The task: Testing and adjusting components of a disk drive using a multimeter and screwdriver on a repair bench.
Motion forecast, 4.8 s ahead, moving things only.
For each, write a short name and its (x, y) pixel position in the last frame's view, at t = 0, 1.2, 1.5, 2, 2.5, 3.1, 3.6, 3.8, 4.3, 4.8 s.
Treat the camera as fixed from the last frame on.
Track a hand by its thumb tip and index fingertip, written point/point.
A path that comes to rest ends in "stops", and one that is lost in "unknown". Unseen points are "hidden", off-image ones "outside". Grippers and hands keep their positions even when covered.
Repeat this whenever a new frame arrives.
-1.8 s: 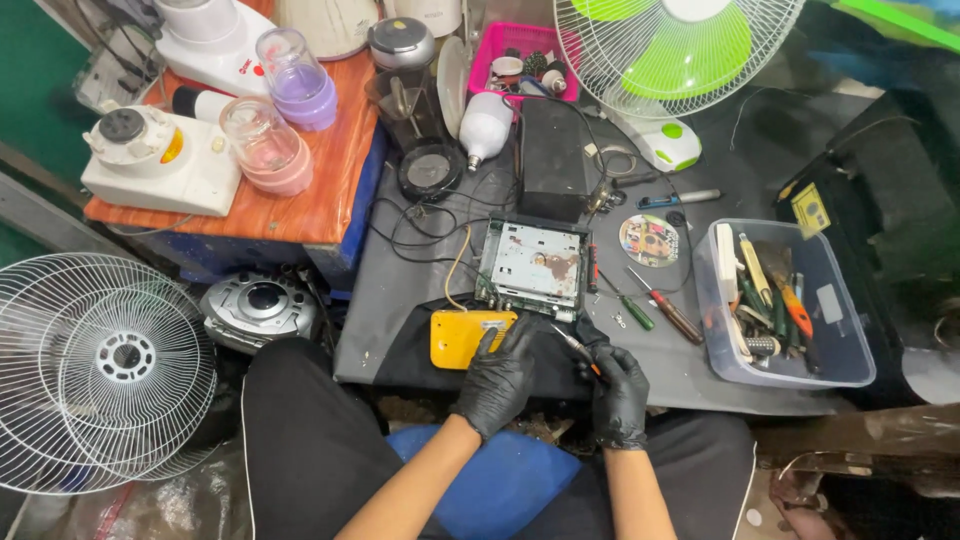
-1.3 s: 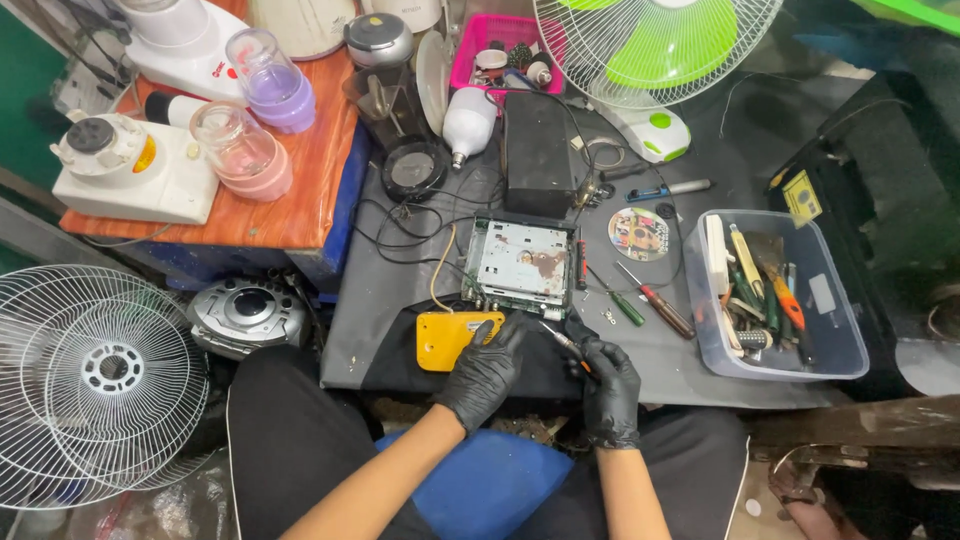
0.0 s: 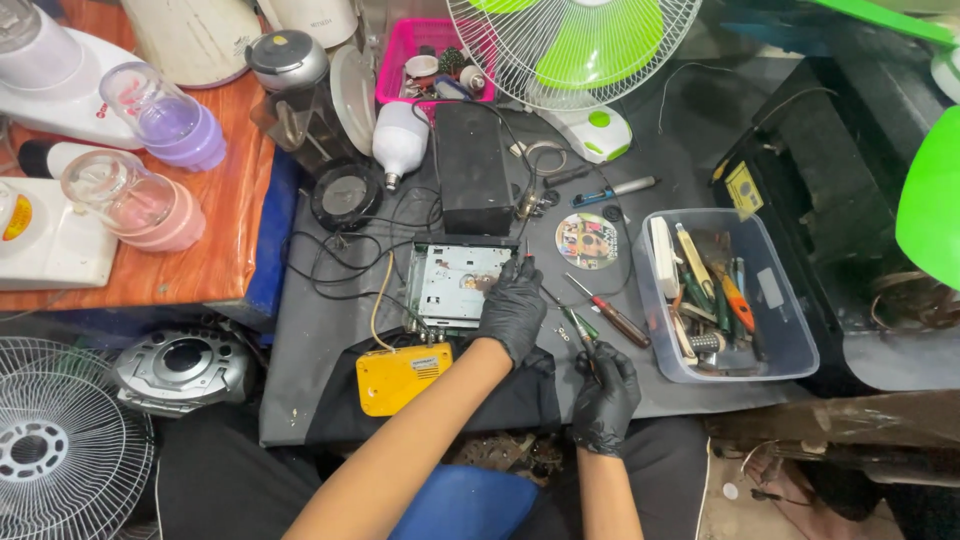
left hand: (527, 311)/(533, 297) (538, 304)/(539, 287) (543, 307)/(545, 287) (535, 304)/(542, 283) (528, 308)/(532, 295) (546, 314)/(548, 293) (558, 326)/(553, 303) (554, 334)/(552, 309) (533, 309)/(545, 285) (511, 356)/(512, 351)

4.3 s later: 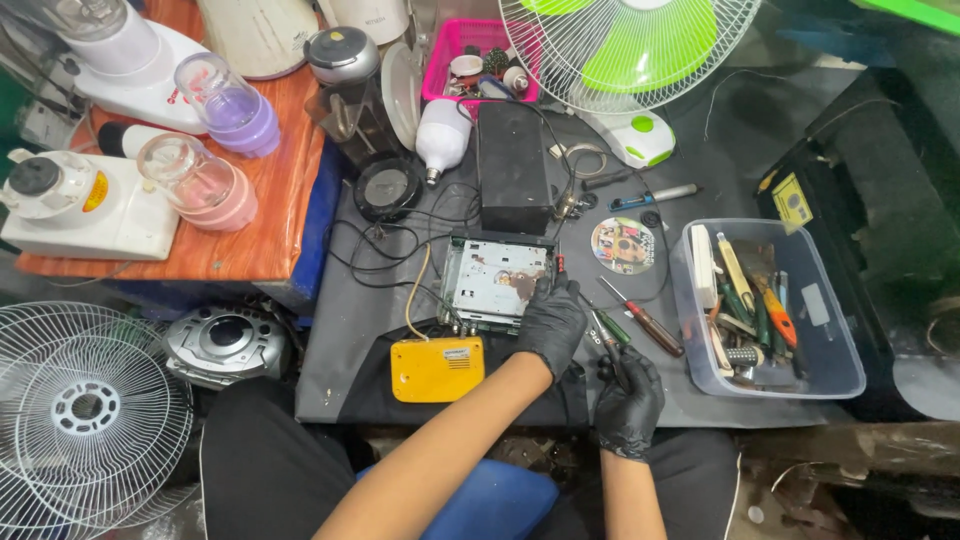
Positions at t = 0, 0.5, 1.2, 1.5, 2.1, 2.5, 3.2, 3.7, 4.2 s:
orange and black screwdriver: (609, 347) (608, 346) (542, 363) (523, 376) (504, 390) (501, 394) stops
left hand: (562, 308)/(574, 285) (540, 351)/(541, 346) (447, 375)/(444, 375) (447, 374)/(445, 371) stops
right hand: (630, 362)/(629, 350) (628, 363)/(628, 353) (562, 377)/(567, 366) (542, 384)/(544, 375) (520, 396)/(518, 384) (518, 397)/(516, 387) (511, 406)/(510, 397) stops

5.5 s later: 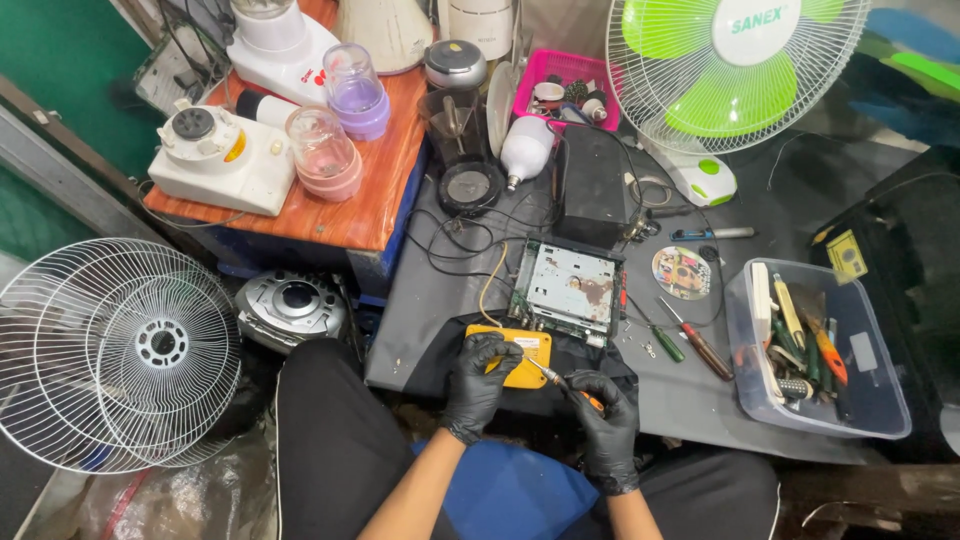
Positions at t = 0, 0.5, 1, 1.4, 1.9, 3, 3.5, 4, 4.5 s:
orange and black screwdriver: (564, 384) (565, 383) (569, 388) (569, 389) (567, 388) (567, 385) (599, 373) (601, 374) (590, 375)
left hand: (516, 356)/(517, 348) (516, 355)/(517, 348) (519, 358)/(520, 351) (518, 357)/(519, 352) (517, 356)/(518, 353) (519, 357)/(520, 340) (523, 399)/(492, 312) (525, 387)/(507, 321) (526, 385)/(507, 322)
right hand: (572, 389)/(573, 386) (571, 389)/(571, 386) (572, 393)/(573, 392) (572, 394)/(575, 395) (578, 401)/(573, 397) (571, 392)/(575, 386) (603, 381)/(609, 373) (600, 383)/(610, 375) (595, 387)/(595, 375)

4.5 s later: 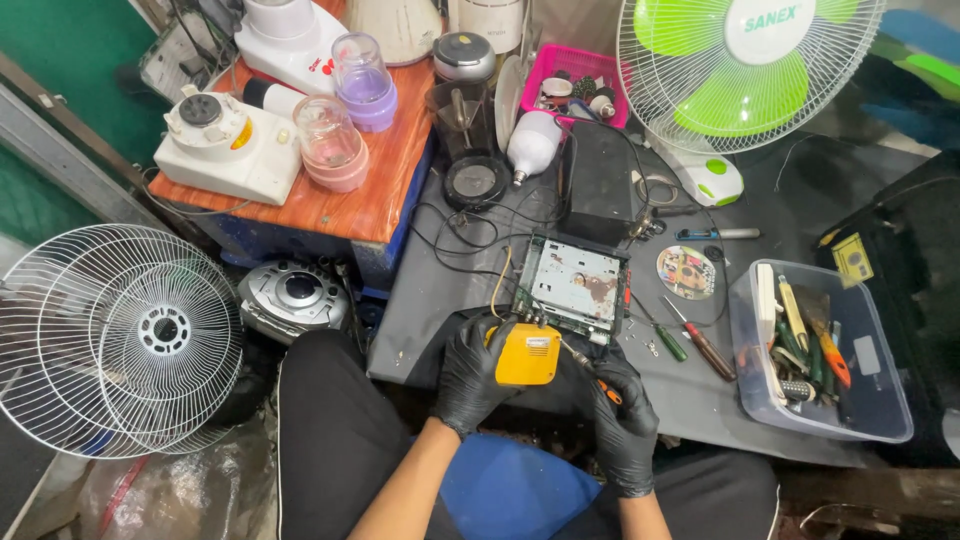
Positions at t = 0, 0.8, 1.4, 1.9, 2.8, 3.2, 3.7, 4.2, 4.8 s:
orange and black screwdriver: (594, 374) (585, 373) (587, 367) (579, 360) (573, 345) stops
right hand: (599, 386)/(599, 374) (587, 384)/(589, 373) (589, 377)/(588, 366) (581, 377)/(579, 365) (573, 374)/(572, 346) (572, 355)/(580, 335) (572, 355)/(586, 363) (576, 360)/(591, 362) (569, 359)/(575, 339)

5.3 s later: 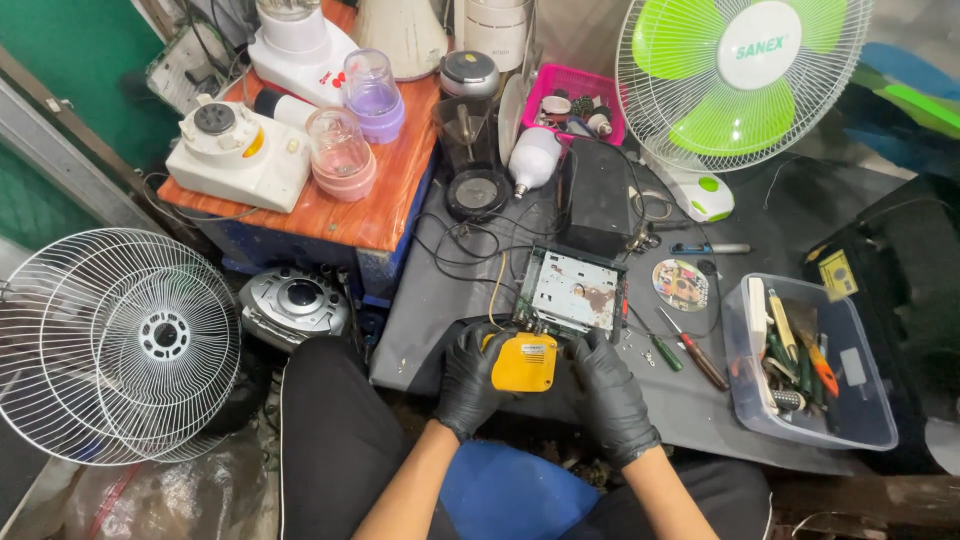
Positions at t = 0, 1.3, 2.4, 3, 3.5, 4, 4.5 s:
right hand: (571, 367)/(570, 356) (573, 358)/(577, 348) (567, 359)/(569, 344) (558, 353)/(564, 342) (537, 375)/(556, 345) (568, 358)/(570, 337) (563, 374)/(567, 353)

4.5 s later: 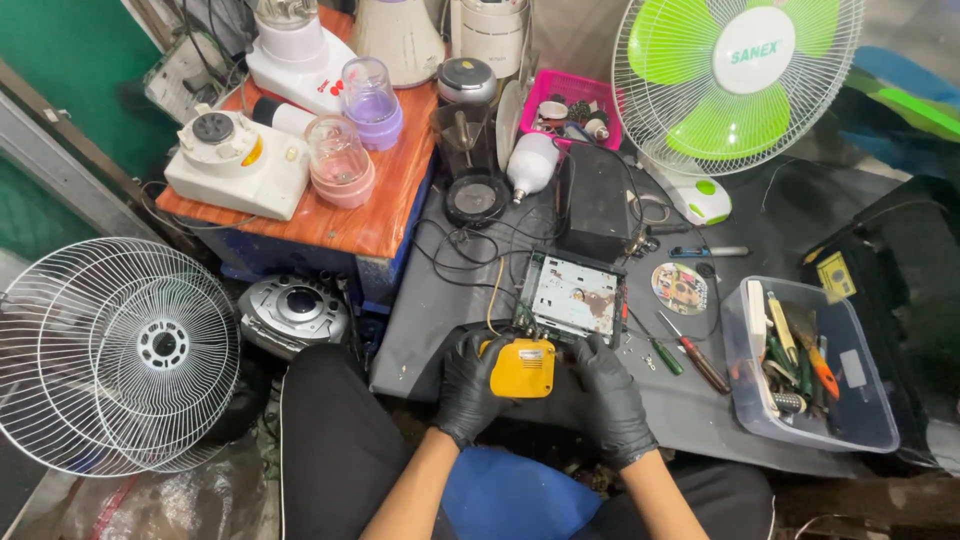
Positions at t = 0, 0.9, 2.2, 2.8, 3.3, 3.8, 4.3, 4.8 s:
orange and black screwdriver: (567, 347) (600, 375) (600, 368) (596, 362) (606, 361) (613, 364) stops
left hand: (522, 399)/(511, 336) (530, 394)/(515, 331) (529, 392)/(536, 348) (571, 373)/(578, 344) (580, 374)/(596, 362) (561, 374)/(596, 363) (566, 375)/(596, 363) (569, 374)/(598, 363)
right hand: (563, 378)/(568, 358) (606, 382)/(613, 381) (604, 378)/(610, 372) (603, 378)/(600, 365) (616, 374)/(610, 365) (647, 371)/(656, 353) (643, 367)/(643, 350) (639, 362)/(634, 357)

